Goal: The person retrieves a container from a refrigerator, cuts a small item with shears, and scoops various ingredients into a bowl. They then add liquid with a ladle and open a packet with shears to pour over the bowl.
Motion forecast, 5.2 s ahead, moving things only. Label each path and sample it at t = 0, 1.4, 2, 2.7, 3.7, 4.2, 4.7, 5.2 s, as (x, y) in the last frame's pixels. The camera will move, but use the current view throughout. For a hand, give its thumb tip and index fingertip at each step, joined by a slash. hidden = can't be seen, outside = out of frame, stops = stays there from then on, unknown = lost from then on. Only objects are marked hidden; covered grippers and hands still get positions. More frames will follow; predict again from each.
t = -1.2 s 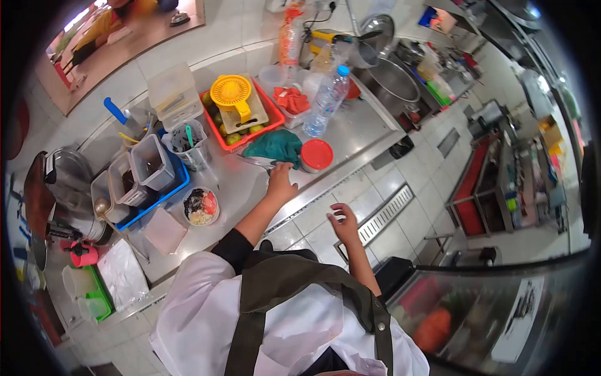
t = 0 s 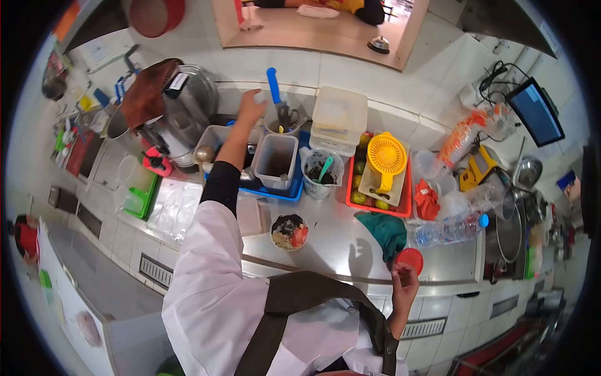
red round lid: (408, 260) (407, 262) (389, 256) (388, 254) (395, 263) (391, 259) (389, 248) (389, 248)
clear round plastic container: (398, 267) (400, 267) (387, 263) (385, 258) (397, 274) (397, 268) (397, 261) (397, 268)
small yellow spoon: (281, 129) (429, 272) (424, 252) (410, 250) (416, 259) stops
left hand: (269, 103)/(259, 92) (416, 281)/(430, 262) (403, 259)/(403, 244) (390, 268)/(404, 248) (391, 271)/(418, 257) (392, 276)/(418, 260) (399, 274)/(414, 268) (399, 275)/(412, 270)
right hand: (394, 272)/(399, 265) (426, 276)/(426, 275) (423, 253)/(424, 257) (401, 264)/(420, 253) (399, 279)/(422, 262) (401, 279)/(422, 262) (406, 274)/(422, 261) (402, 279)/(423, 263)

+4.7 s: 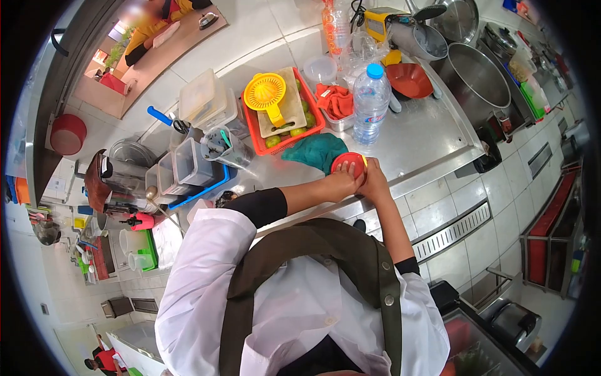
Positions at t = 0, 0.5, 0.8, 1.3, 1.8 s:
red round lid: (348, 165) (348, 167) (348, 167) (294, 197) (283, 196)
small yellow spoon: (364, 161) (367, 165) (375, 169) (352, 169) (362, 176)
left hand: (347, 186)/(361, 171) (347, 188)/(360, 175) (339, 182)/(350, 163) (288, 201)/(278, 188) (295, 205)/(289, 185)
right hand: (354, 182)/(365, 159) (351, 190)/(365, 161) (355, 189)/(375, 164) (359, 172)/(358, 169) (372, 172)/(370, 172)

